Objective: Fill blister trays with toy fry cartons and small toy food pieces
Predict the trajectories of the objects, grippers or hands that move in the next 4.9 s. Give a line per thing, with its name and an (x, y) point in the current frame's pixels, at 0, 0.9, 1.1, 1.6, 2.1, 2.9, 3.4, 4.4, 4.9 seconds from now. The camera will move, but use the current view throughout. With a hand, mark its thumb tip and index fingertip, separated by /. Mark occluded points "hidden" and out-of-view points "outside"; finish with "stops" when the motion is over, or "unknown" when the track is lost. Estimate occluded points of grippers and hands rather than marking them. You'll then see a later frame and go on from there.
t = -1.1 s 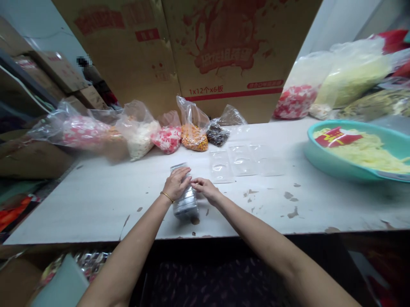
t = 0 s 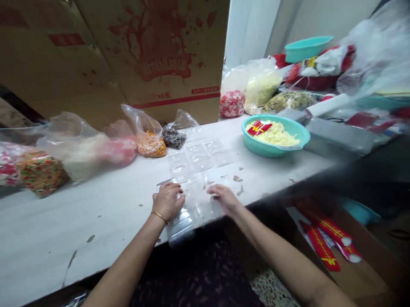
stack of clear blister trays: (179, 217) (180, 217) (178, 219) (178, 219) (177, 218) (171, 219) (169, 217) (161, 218) (148, 221)
clear blister tray: (205, 200) (242, 179) stops
left hand: (185, 194)/(185, 194) (181, 193)/(183, 189) (181, 194)/(182, 189) (182, 196)/(182, 189) (184, 196)/(184, 191) (173, 194)/(171, 183) (173, 196)/(147, 184) (167, 200)/(144, 185) (153, 201)/(129, 191)
right hand: (212, 190)/(213, 191) (180, 200)/(179, 202) (183, 200)/(182, 203) (180, 201)/(180, 204) (226, 180)/(227, 183) (173, 202)/(172, 202) (174, 203)/(172, 203) (177, 204)/(180, 206) (199, 193)/(196, 190)

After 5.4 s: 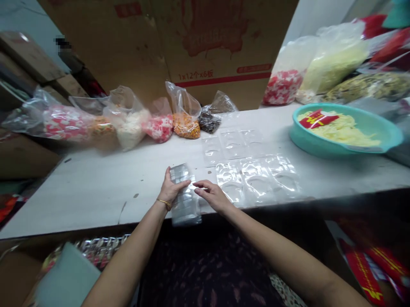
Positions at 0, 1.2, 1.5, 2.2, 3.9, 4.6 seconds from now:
stack of clear blister trays: (184, 196) (160, 196) (158, 197) (152, 198) (132, 192) (139, 191)
left hand: (189, 180)/(169, 167) (166, 180)/(145, 168) (162, 179)/(143, 167) (155, 179)/(142, 166) (133, 176)/(113, 166) (140, 173)/(122, 163)
right hand: (197, 191)/(194, 186) (206, 184)/(205, 185) (195, 214)/(191, 203) (156, 187)/(156, 187) (191, 142)/(190, 141) (132, 183)/(135, 183)

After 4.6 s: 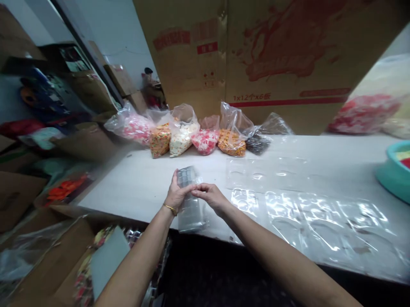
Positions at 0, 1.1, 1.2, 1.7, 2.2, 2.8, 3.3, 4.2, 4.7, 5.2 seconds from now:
stack of clear blister trays: (191, 200) (178, 200) (167, 200) (161, 203) (172, 203) (176, 213) (161, 214) (169, 217) (172, 217) (155, 206)
clear blister tray: hidden (198, 196) (202, 185) (213, 172) stops
clear blister tray: hidden hidden hidden hidden hidden hidden (208, 211) (214, 205) stops
left hand: (195, 183)/(178, 169) (181, 184)/(166, 172) (172, 184)/(157, 173) (165, 185)/(150, 174) (175, 185)/(162, 172) (184, 195)/(171, 177) (169, 199)/(154, 182) (174, 194)/(165, 177) (174, 195)/(167, 181) (160, 187)/(147, 175)
right hand: (190, 192)/(190, 191) (198, 191)/(199, 192) (205, 181)/(206, 184) (213, 171)/(213, 166) (188, 186)/(186, 185) (182, 203)/(181, 206) (224, 200)/(224, 206) (173, 203)/(174, 202) (172, 205)/(172, 203) (182, 185)/(181, 189)

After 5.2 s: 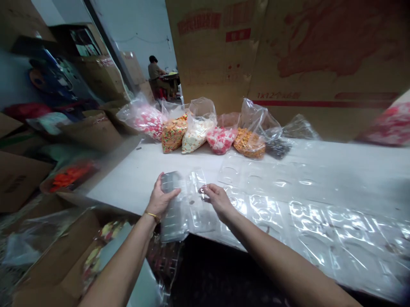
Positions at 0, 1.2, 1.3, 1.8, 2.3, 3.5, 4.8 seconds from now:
stack of clear blister trays: (173, 207) (176, 210) (175, 215) (165, 215) hidden (175, 216) (136, 200)
clear blister tray: (201, 200) (209, 169) stops
clear blister tray: hidden hidden hidden (196, 208) (193, 208) (205, 204) (205, 204)
left hand: (179, 187)/(163, 172) (178, 187)/(167, 173) (177, 190)/(168, 176) (173, 195)/(158, 179) unknown
right hand: (204, 187)/(202, 191) (172, 194)/(173, 194) (174, 198)/(174, 197) (189, 204)/(189, 209) (203, 206)/(203, 202) (176, 202)/(175, 202) (174, 171)/(176, 174)

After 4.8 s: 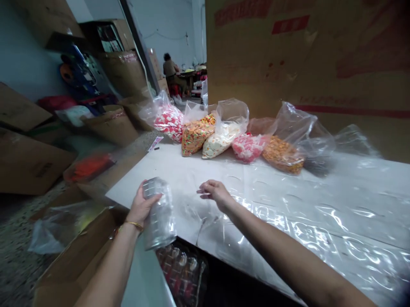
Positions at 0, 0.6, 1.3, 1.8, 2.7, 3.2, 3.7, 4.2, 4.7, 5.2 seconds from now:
stack of clear blister trays: (159, 214) (163, 217) (176, 224) (169, 233) (164, 238) (174, 257) (148, 226) (139, 231) (152, 226) (158, 242)
clear blister tray: (197, 201) (214, 184) (230, 188) stops
clear blister tray: hidden hidden hidden (199, 224) (209, 216) stops
clear blister tray: hidden hidden hidden hidden hidden hidden (174, 207) (187, 178) stops
left hand: (164, 194)/(150, 181) (167, 196)/(153, 181) (182, 200)/(167, 181) (177, 211)/(162, 189) unknown
right hand: (201, 185)/(203, 188) (200, 187)/(200, 179) (176, 211)/(176, 209) (192, 223)/(193, 224) (175, 239)/(176, 223) (168, 243)/(169, 234) (183, 194)/(182, 197) (194, 170)/(194, 169) (155, 204)/(158, 200) (152, 229)/(153, 224)

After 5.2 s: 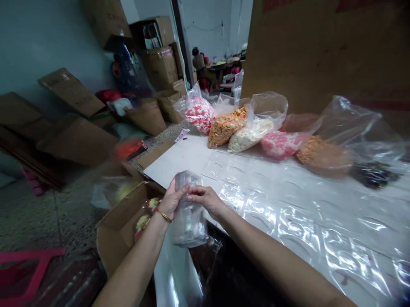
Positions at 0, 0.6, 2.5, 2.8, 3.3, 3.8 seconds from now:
stack of clear blister trays: (190, 210) (163, 211) (228, 296) (212, 303) (199, 292) (257, 295)
clear blister tray: hidden (202, 199) (214, 201) stops
left hand: (191, 185)/(181, 172) (169, 191)/(157, 179) (219, 272)/(207, 245) (199, 264)/(188, 240) (185, 253)/(172, 228) (258, 269)/(227, 223)
right hand: (187, 198)/(187, 195) (208, 192)/(208, 194) outside/(372, 283) (324, 293)/(316, 253) (233, 242)/(228, 221) (258, 298)/(255, 284)

